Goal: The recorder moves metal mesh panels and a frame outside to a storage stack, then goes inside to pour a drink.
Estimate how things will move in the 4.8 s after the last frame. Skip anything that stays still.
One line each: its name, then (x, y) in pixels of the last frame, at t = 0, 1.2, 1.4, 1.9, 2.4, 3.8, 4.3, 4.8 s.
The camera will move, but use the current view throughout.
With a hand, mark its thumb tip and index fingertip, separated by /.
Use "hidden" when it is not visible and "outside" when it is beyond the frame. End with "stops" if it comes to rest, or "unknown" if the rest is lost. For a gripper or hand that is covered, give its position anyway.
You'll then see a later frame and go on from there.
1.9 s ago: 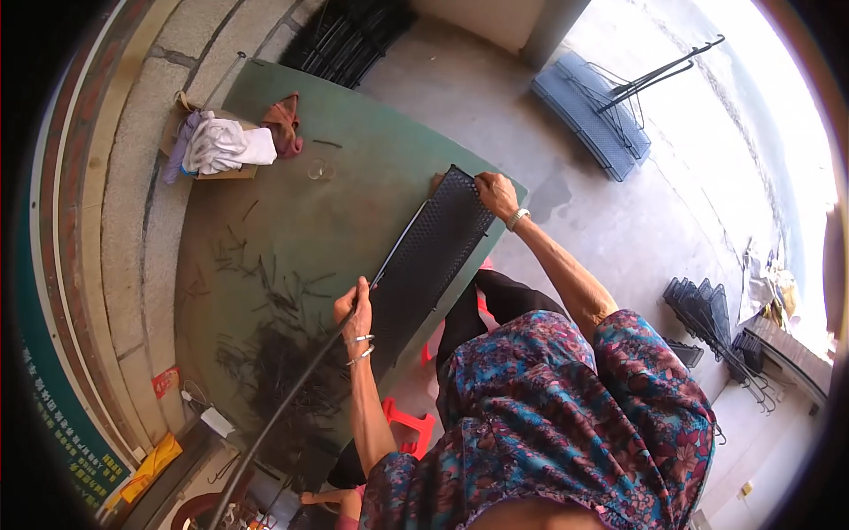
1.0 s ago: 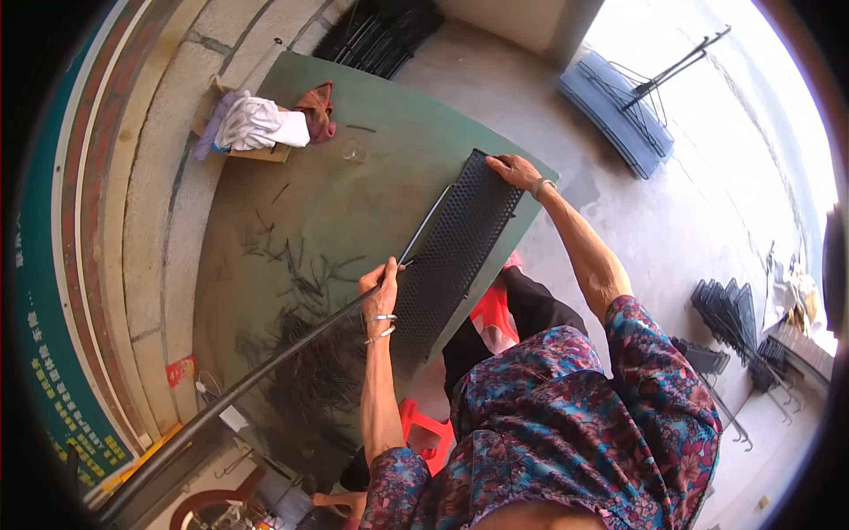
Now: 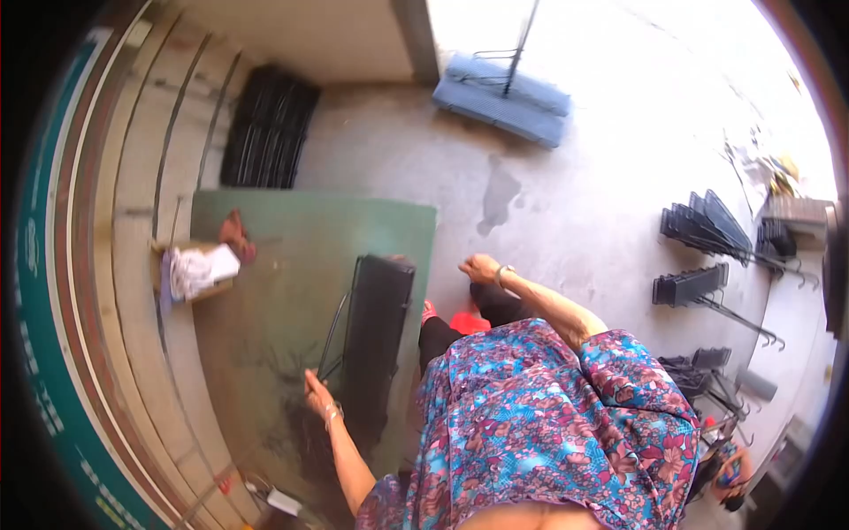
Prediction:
black mesh rack with hooked rod: (509, 86) (509, 86) (509, 86) (509, 86) (537, 118) (549, 113) (596, 165) (637, 165)
left hand: (307, 379)/(313, 380) (521, 170)/(514, 166) (506, 162)/(487, 149) (474, 149)/(447, 135) (474, 145)/(459, 139) (508, 155)/(496, 165) (589, 175)/(576, 178) (596, 158)/(587, 173)
right hand: (461, 272)/(467, 275) (590, 260)/(581, 268) (592, 252)/(584, 260) (576, 235)/(570, 243) (546, 206)/(546, 216) (593, 216)/(580, 228) (679, 254)/(671, 261) (714, 242)/(709, 243)

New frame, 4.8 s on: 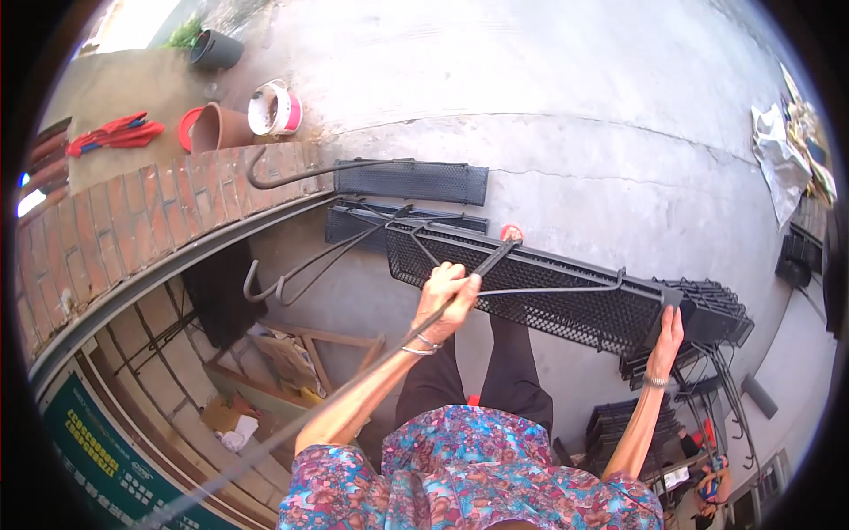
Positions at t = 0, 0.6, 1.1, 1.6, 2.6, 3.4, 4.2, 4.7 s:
black mesh rack with hooked rod: (531, 289) (480, 360) (456, 446) (419, 431) hidden hidden hidden hidden
left hand: (475, 280)/(464, 298) (396, 338)/(401, 360) (369, 365)/(382, 382) (362, 343)/(398, 343) (396, 180)/(457, 194) outside outside outside
right hand: (668, 311)/(666, 300) (642, 295)/(633, 302) (655, 317)/(645, 316) (617, 373)/(615, 367) (791, 182)/(785, 196) unknown

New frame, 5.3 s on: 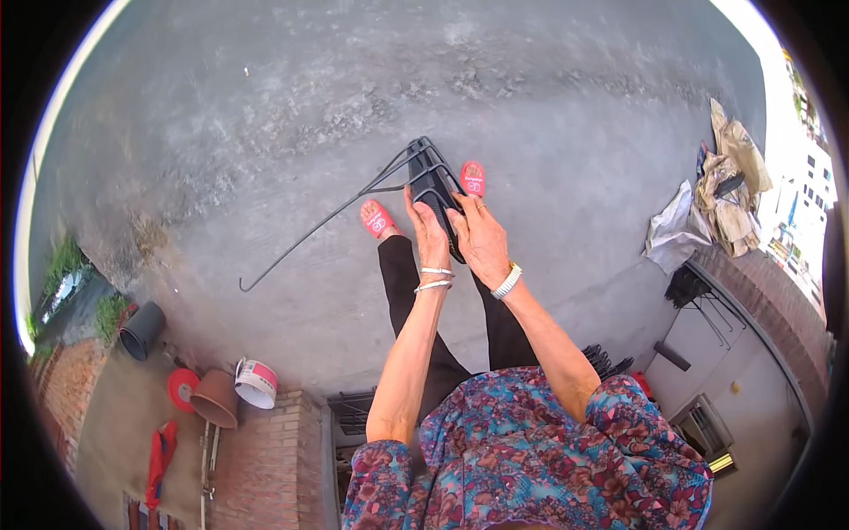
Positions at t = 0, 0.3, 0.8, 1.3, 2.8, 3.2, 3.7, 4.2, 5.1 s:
black mesh rack with hooked rod: (435, 192) (451, 170) (488, 156) (513, 143) (536, 167) (360, 160) (195, 100) (178, 95) (276, 48)
left hand: (417, 201)/(408, 188) (425, 186)/(430, 173) (212, 309)/(229, 328) (265, 303)/(255, 296) (464, 378)/(461, 379) (467, 381)/(471, 377) (460, 374)/(467, 367) (440, 339)/(448, 328) (426, 372)/(434, 364)
right hand: (453, 213)/(461, 197) (477, 186)/(486, 165) (548, 142)/(555, 132) (577, 110)/(587, 103) (621, 15)/(624, 52) unknown

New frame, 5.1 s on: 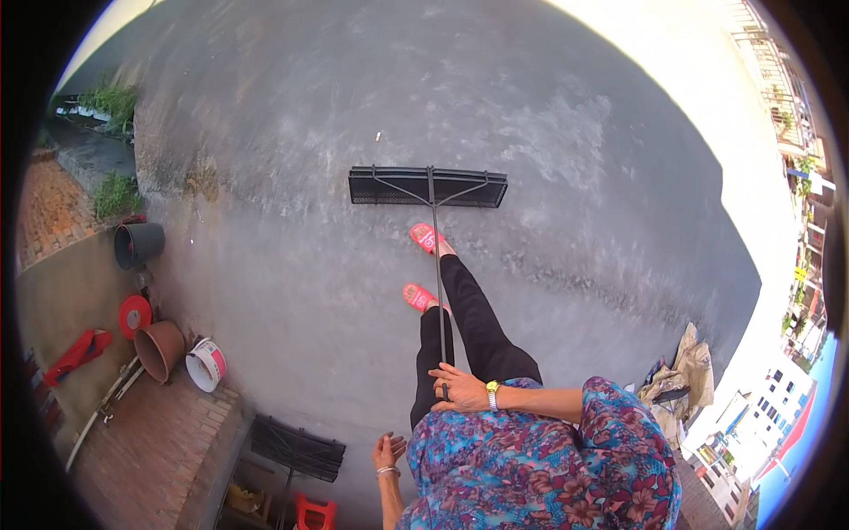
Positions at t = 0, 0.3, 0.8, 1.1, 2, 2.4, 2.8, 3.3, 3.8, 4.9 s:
black mesh rack with hooked rod: (428, 187) (429, 188) (428, 176) (438, 168) (431, 174) (412, 224) (367, 337) (362, 410) (366, 458) (314, 474)
left hand: (385, 436)/(390, 433) (388, 433)/(393, 430) (405, 426)/(410, 422) (438, 442)/(445, 438) (499, 421)/(502, 413) (530, 424)/(533, 416) (477, 476)/(475, 469) (470, 508)/(470, 504) (502, 485)/(504, 480) outside
right hand: (435, 411)/(445, 395) (437, 417)/(443, 397) (502, 53)/(489, 81) outside (447, 133)/(445, 165) (417, 516)/(433, 481) outside outside outside outside

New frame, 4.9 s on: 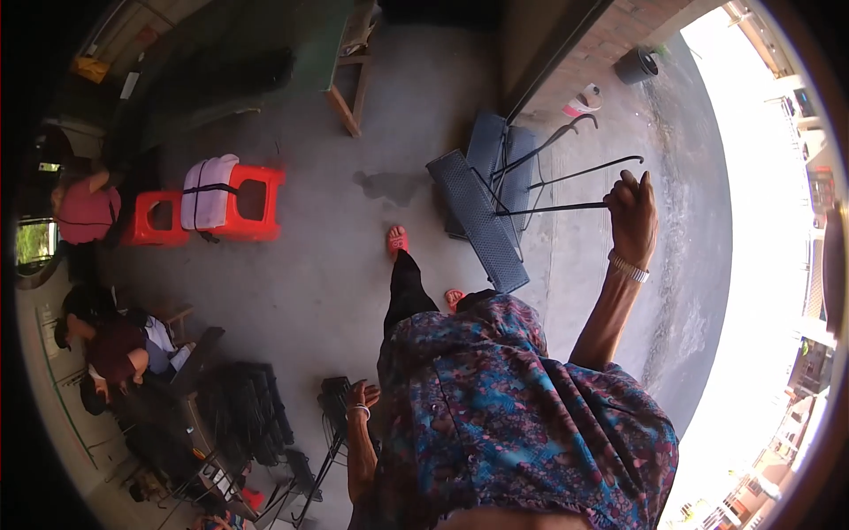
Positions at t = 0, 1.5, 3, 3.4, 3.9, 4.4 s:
black mesh rack with hooked rod: (478, 221) (480, 179) (481, 129) (481, 129) hidden hidden
small clear drinking glass: hidden hidden (281, 6) (281, 6) (281, 6) (210, 68)
left hand: (366, 386)/(369, 387) (292, 240)/(295, 246) (183, 62)/(205, 45) (196, 101)/(210, 100) (215, 183)/(226, 186) (227, 261)/(238, 258)
right hand: (630, 187)/(625, 178) (645, 123)/(624, 113) (198, 60)/(198, 48) (295, 25)/(314, 8) (296, 18)/(310, 9) (215, 73)/(218, 58)

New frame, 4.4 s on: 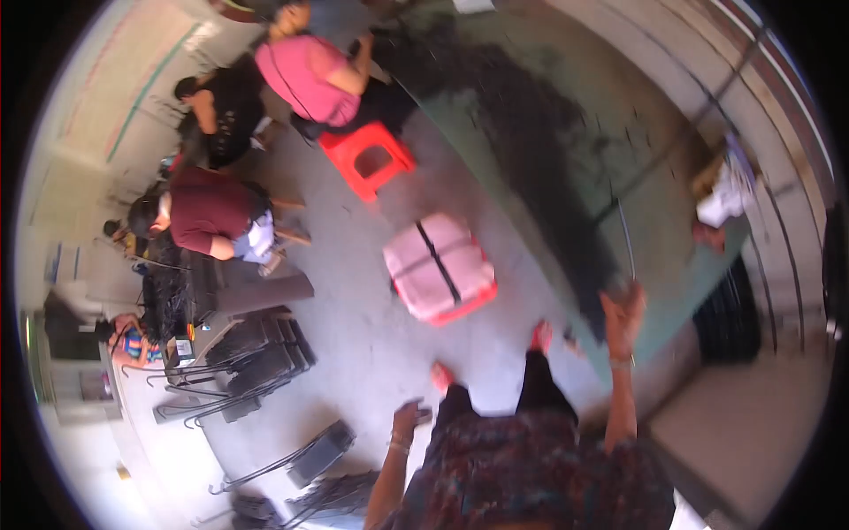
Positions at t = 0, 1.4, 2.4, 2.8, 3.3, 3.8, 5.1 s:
small clear drinking glass: (617, 289) (212, 197) (226, 91) (230, 58) (249, 33) (260, 17) outside
left hand: (416, 401)/(423, 400) (269, 328)/(275, 330) (232, 107)/(233, 100) (235, 66)/(236, 62) (252, 38)/(251, 37) (264, 20)/(262, 20) outside
right hand: (611, 297)/(629, 281) (216, 212)/(216, 188) (221, 98)/(229, 86) (226, 65)/(235, 55) outside outside outside

